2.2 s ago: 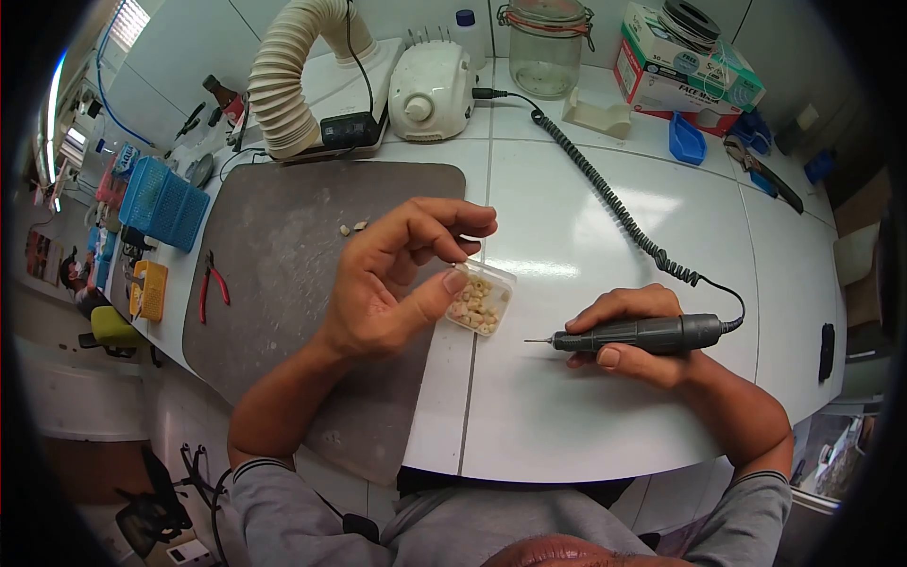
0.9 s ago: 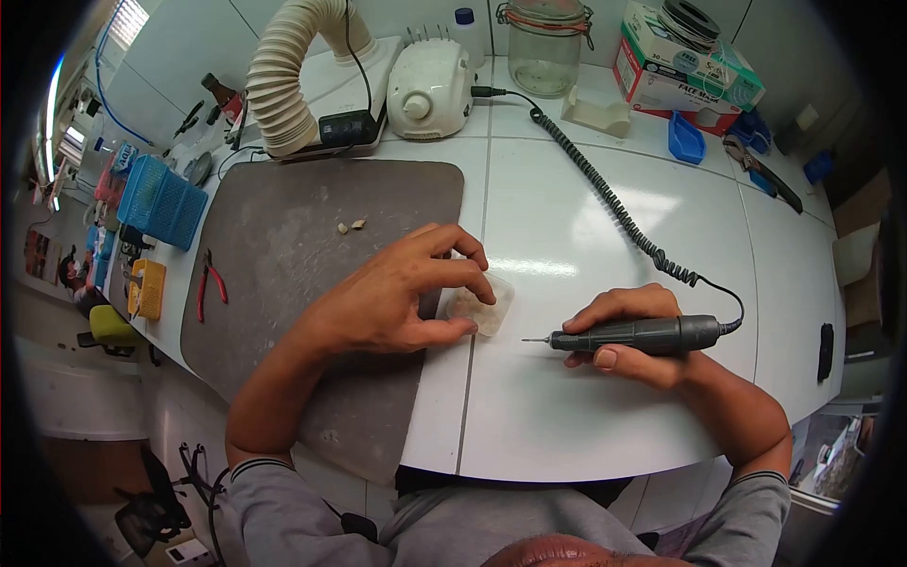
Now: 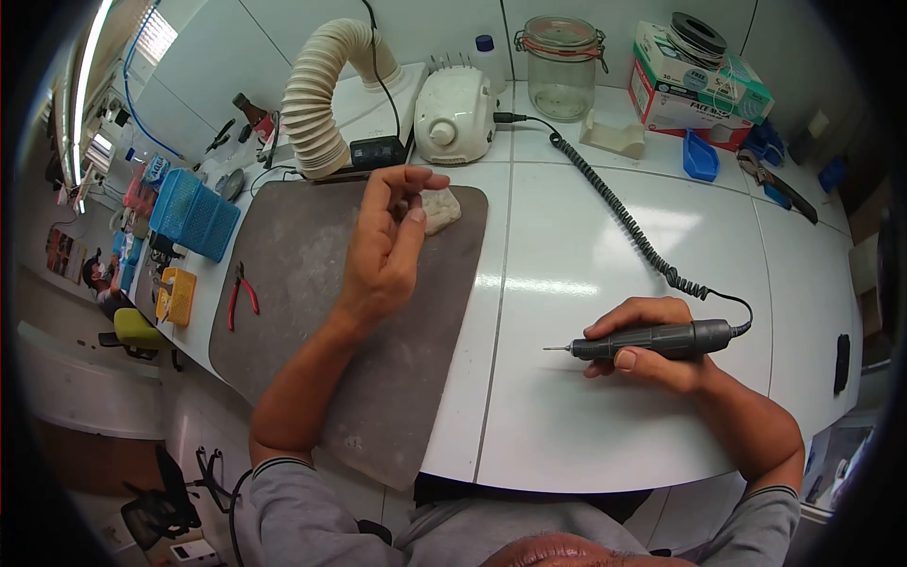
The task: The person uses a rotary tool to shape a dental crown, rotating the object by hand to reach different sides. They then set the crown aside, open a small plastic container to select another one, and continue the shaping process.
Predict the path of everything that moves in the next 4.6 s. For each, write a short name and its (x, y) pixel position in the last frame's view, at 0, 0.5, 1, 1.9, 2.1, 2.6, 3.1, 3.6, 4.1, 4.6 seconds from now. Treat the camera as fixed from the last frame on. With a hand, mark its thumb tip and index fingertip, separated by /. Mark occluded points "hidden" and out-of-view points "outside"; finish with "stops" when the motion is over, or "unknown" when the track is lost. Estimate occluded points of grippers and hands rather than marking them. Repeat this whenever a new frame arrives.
dark gray rotary tool handpiece: (652, 342) (661, 320) (664, 331) (657, 329) (656, 332) (651, 337) stops
ivory dental crown: hidden (522, 307) (554, 336) (548, 333) stops
left hand: (429, 212)/(426, 177) (524, 314)/(532, 299) (544, 354)/(554, 323) (542, 346)/(551, 324) (542, 346)/(551, 326) stops
right hand: (619, 361)/(592, 335) (638, 330)/(602, 312) (637, 342)/(604, 316) (628, 337)/(600, 320) (625, 340)/(598, 322) (616, 347)/(591, 326) stops

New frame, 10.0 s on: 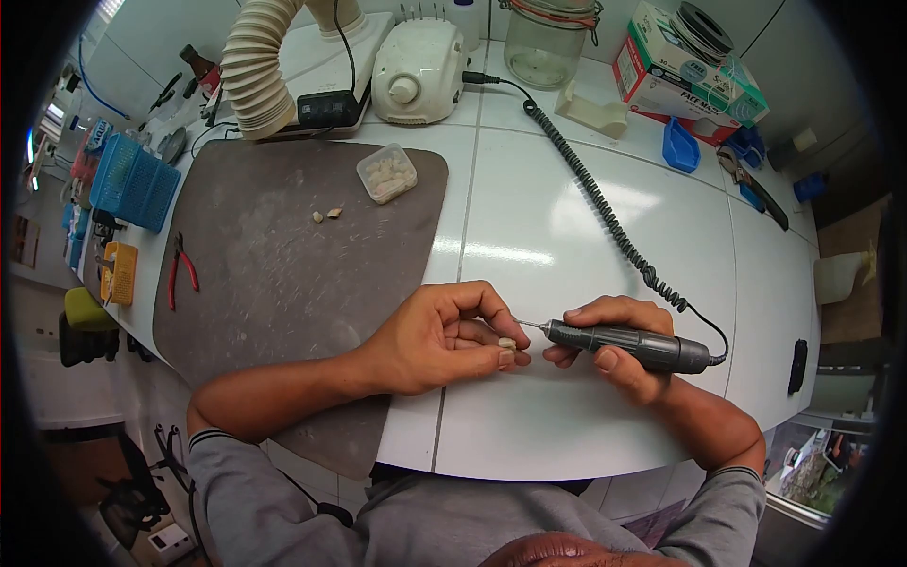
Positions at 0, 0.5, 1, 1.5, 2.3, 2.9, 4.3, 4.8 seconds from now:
right hand: (595, 355)/(567, 316) (594, 366)/(562, 329) (581, 365)/(554, 333) (578, 367)/(553, 336) (578, 368)/(553, 337) (589, 358)/(559, 327) (584, 365)/(556, 336) (586, 367)/(556, 333)

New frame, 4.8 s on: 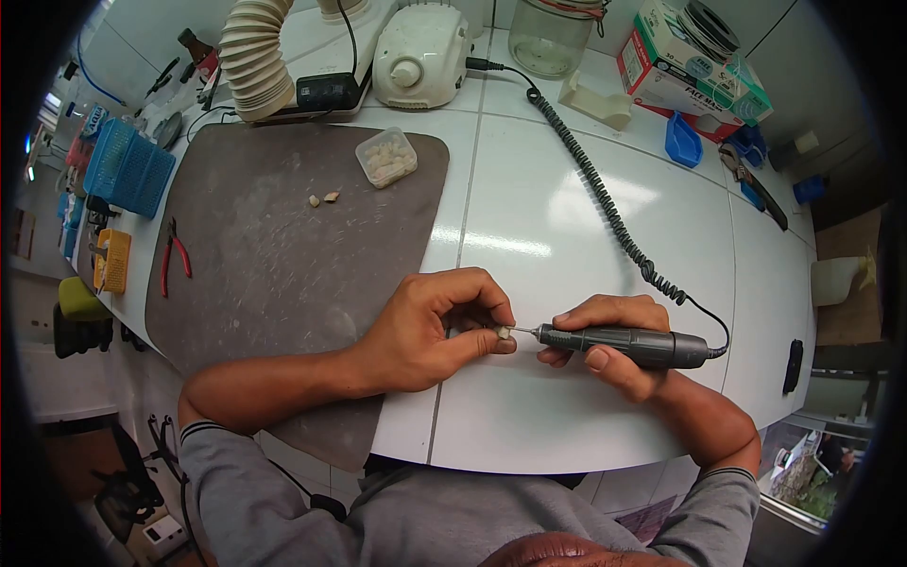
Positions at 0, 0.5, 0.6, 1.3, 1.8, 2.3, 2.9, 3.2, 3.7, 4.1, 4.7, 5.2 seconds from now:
ivory dental crown: (503, 333) (504, 336) (504, 336) (505, 321) (496, 312) (490, 317) stops
left hand: (502, 343)/(505, 328) (499, 344)/(503, 330) (498, 344)/(504, 329) (505, 341)/(505, 318) (492, 317)/(495, 302) (489, 325)/(490, 312) (494, 325)/(488, 315) (493, 326)/(485, 317) stops
right hand: (588, 359)/(557, 324) (588, 356)/(558, 326) (589, 356)/(559, 327) (601, 342)/(568, 312) (583, 341)/(561, 310) (566, 353)/(550, 320) stops

